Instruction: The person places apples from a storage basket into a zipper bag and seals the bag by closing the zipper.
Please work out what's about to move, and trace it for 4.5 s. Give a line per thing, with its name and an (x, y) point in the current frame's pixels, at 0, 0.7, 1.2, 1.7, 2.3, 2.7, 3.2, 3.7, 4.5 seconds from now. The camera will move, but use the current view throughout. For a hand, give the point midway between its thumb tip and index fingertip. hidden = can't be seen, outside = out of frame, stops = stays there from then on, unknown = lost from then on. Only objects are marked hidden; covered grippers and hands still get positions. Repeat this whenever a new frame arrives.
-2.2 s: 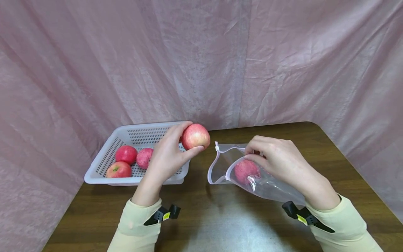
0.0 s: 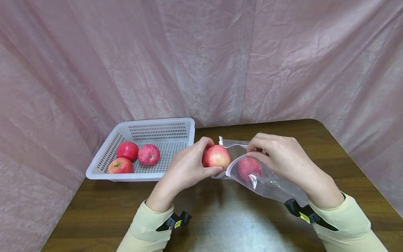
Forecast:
clear zipper bag: (258, 172) (258, 173) (259, 175) (260, 176) (262, 181) (259, 178) (260, 175) (254, 159) (251, 153)
red-yellow apple: (216, 160) (221, 161) (223, 164) (225, 167) (238, 181) (243, 178) (243, 178) (246, 165) (264, 162)
pink-red apple: (250, 169) (250, 169) (250, 169) (250, 169) (265, 181) (268, 179) (268, 179) (262, 160) (253, 145)
left hand: (216, 158) (220, 160) (221, 162) (223, 165) (226, 169) (222, 164) (220, 164) (214, 148) (212, 141)
right hand: (246, 156) (245, 157) (244, 158) (243, 159) (241, 161) (245, 155) (249, 153) (251, 149) (261, 137)

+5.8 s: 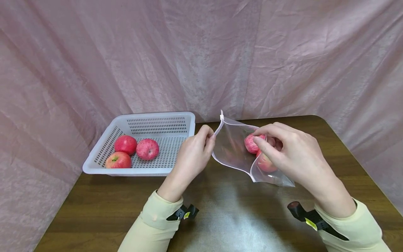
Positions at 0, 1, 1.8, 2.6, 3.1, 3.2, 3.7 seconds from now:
left hand: (211, 136) (210, 135) (210, 139) (190, 135) (179, 134) (177, 134) unknown

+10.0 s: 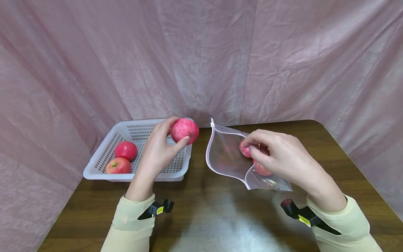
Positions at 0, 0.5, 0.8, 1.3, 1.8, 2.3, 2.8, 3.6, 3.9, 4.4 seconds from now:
pink striped apple: (185, 132) (188, 130) (192, 130) (200, 133) (208, 138) (215, 144) (219, 150) (222, 156) (224, 157) (226, 160)
left hand: (182, 129) (184, 128) (188, 128) (198, 132) (205, 138) (211, 145) (214, 150) (219, 156) (222, 158) (224, 160)

